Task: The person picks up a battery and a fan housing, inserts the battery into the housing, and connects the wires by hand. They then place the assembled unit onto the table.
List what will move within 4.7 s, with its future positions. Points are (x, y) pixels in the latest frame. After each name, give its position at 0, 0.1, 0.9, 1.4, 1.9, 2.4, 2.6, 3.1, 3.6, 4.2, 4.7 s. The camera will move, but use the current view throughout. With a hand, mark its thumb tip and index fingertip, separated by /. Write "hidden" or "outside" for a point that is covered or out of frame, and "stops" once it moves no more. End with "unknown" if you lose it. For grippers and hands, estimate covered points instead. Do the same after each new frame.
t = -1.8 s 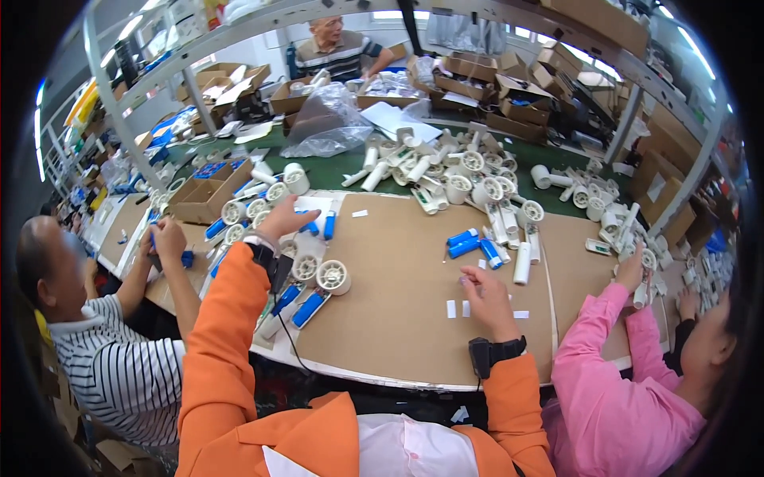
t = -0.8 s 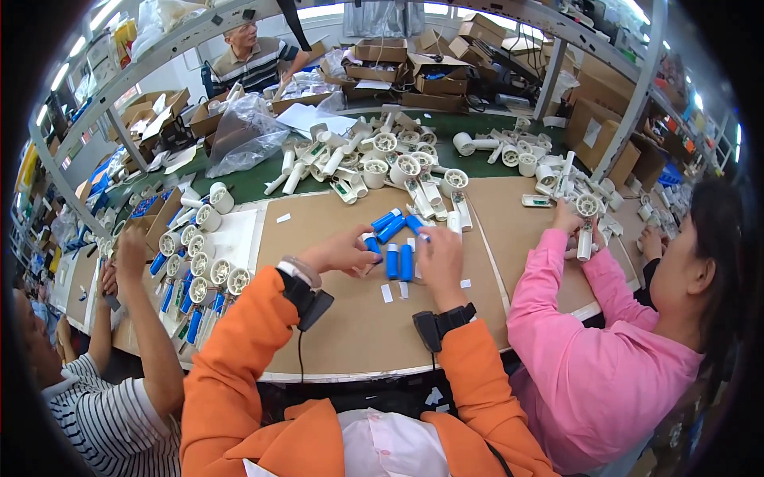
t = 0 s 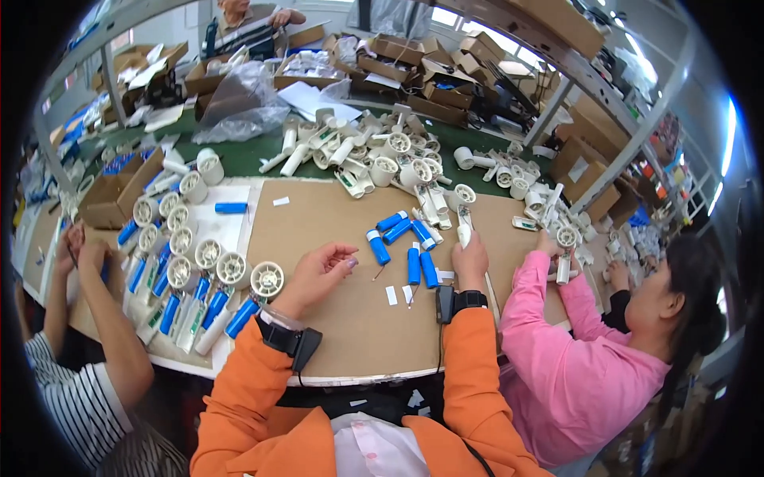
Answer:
blue battery with wire: (378, 247) (378, 247) (378, 247) (378, 247) (378, 247) (386, 246) (387, 268) (360, 264) (353, 257) stops
white fan housing: (463, 212) (464, 215) (350, 269) (349, 280) (362, 277) (383, 287) stops
white handle cover with circuit board: hidden hidden (379, 318) (338, 335) stops
left hand: (349, 263)/(353, 250) (351, 262)/(354, 248) (352, 259)/(337, 231) (357, 270)/(346, 243) (359, 286)/(348, 242) (341, 246)/(335, 230) (347, 242)/(353, 240) (352, 255)/(370, 255) (354, 256)/(358, 242) stops
right hand: (457, 245)/(466, 235) (461, 243)/(471, 235) (379, 330)/(382, 304) (371, 284)/(367, 277) (369, 276)/(371, 265) (390, 250)/(394, 239) (395, 251)/(391, 244) (382, 257)/(383, 246) (364, 274)/(365, 259) stops

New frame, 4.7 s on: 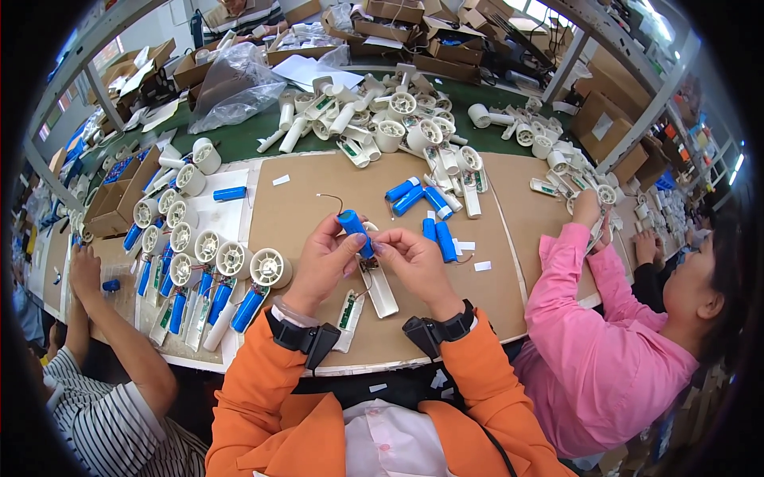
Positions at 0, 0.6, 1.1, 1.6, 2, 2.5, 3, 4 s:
blue battery with wire: (356, 234) (359, 233) (359, 234) (360, 234) (357, 235) (357, 237) (368, 246) (387, 268)
left hand: (361, 234)/(362, 218) (368, 242)/(364, 220) (361, 236)/(363, 217) (365, 244)/(365, 220) (359, 237)/(365, 218) (353, 229)/(359, 212) (356, 239)/(365, 209) (380, 256)/(380, 209)
right hand: (379, 248)/(372, 239) (380, 246)/(374, 238) (383, 246)/(382, 239) (381, 248)/(380, 242) (391, 240)/(389, 234) (386, 246)/(383, 243) (401, 252)/(407, 216) (387, 300)/(392, 233)

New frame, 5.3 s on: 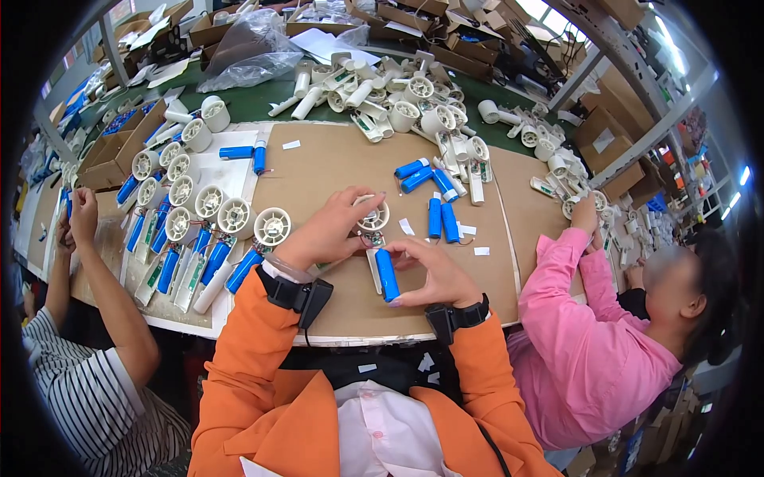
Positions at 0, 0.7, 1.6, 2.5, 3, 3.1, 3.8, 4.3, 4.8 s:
left hand: (365, 246)/(386, 196) (362, 245)/(389, 200) (380, 259)/(388, 202) (376, 267)/(387, 203) stops
right hand: (394, 301)/(386, 249) (391, 294)/(383, 248) (390, 298)/(388, 257) (387, 260)/(395, 232) (387, 257)/(390, 253) (395, 257)/(398, 254) (395, 245)/(394, 241) stops

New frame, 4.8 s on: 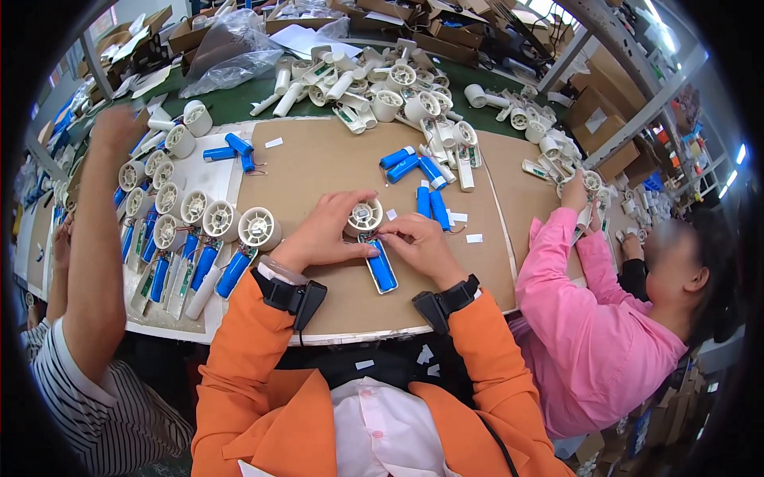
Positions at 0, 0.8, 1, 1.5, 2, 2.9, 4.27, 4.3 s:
left hand: (370, 252)/(373, 195) (366, 242)/(374, 198) (368, 241)/(375, 199) (368, 233)/(375, 196) (363, 231)/(370, 191) (369, 235)/(372, 194) stops
right hand: (385, 236)/(382, 230) (388, 235)/(386, 230) (388, 237)/(386, 230) (385, 240)/(383, 233) (383, 240)/(380, 235) (383, 241)/(388, 237) (383, 249)/(383, 247) (383, 247)/(385, 244)

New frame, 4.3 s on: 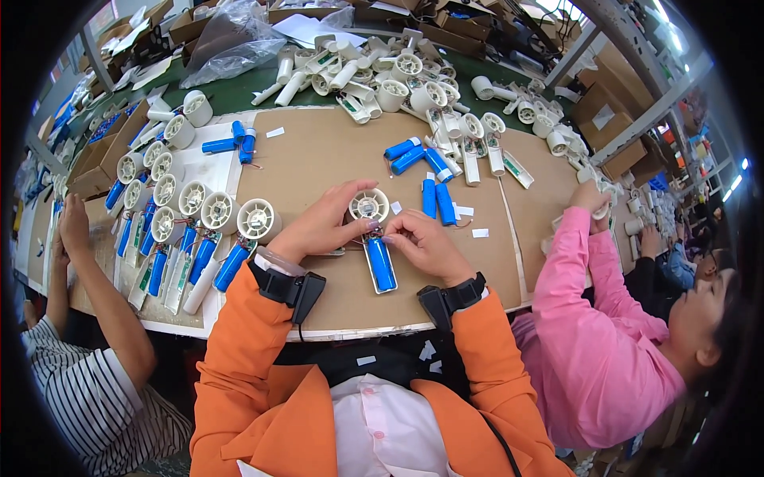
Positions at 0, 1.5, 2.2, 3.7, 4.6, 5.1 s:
blue battery with wire: (380, 265) (380, 265) (379, 266) hidden hidden (271, 248)
white fan housing: (372, 229) (373, 230) (373, 230) (372, 224) (292, 212) (284, 219)
white fan housing with blue battery: (247, 237) (247, 237) (247, 237) (247, 237) (247, 237) (243, 215)
right hand: (387, 240)/(389, 238) (388, 236)/(391, 230) (387, 237)/(388, 231) (418, 203)/(417, 196) (411, 207)/(410, 204) (409, 211)/(408, 206)

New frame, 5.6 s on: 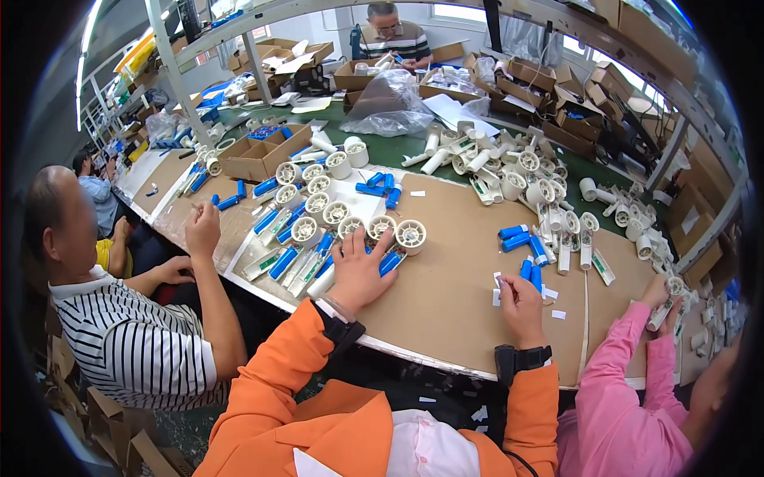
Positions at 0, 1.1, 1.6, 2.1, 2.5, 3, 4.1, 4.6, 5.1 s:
blue battery with wire: (389, 262) (357, 234) stops
white fan housing: (403, 244) hidden hidden hidden (361, 213) (361, 213) (361, 213) (361, 213) hidden
handful of blue batteries: (380, 188) (380, 188) (382, 198) (433, 230) (508, 262) (520, 284) stops
white fan housing: hidden (571, 230) (571, 230) (571, 230) (571, 230) (571, 230) (465, 267) (462, 274) (467, 274)
white handle cover with circuit board: hidden (566, 258) (566, 258) (566, 258) (566, 258) (566, 258) (566, 258) (491, 280) (445, 328)
white fan housing with blue battery: (377, 234) hidden hidden hidden (336, 212) (336, 212) (336, 212) (336, 212) hidden
left hand: (391, 273)/(386, 231) (387, 211)/(357, 167) (397, 205)/(383, 175) (442, 237)/(438, 204) (507, 281)/(513, 238) (483, 265)/(488, 234) (463, 253)/(463, 221) (461, 272)/(467, 241) (467, 276)/(469, 248)
right hand: (503, 283)/(502, 280) (493, 291)/(493, 288) (483, 297)/(484, 295) (491, 286)/(491, 284) (554, 271)/(554, 267) (553, 252)/(553, 250) (460, 324)/(461, 311) (495, 299)/(495, 270) (451, 318)/(460, 297)

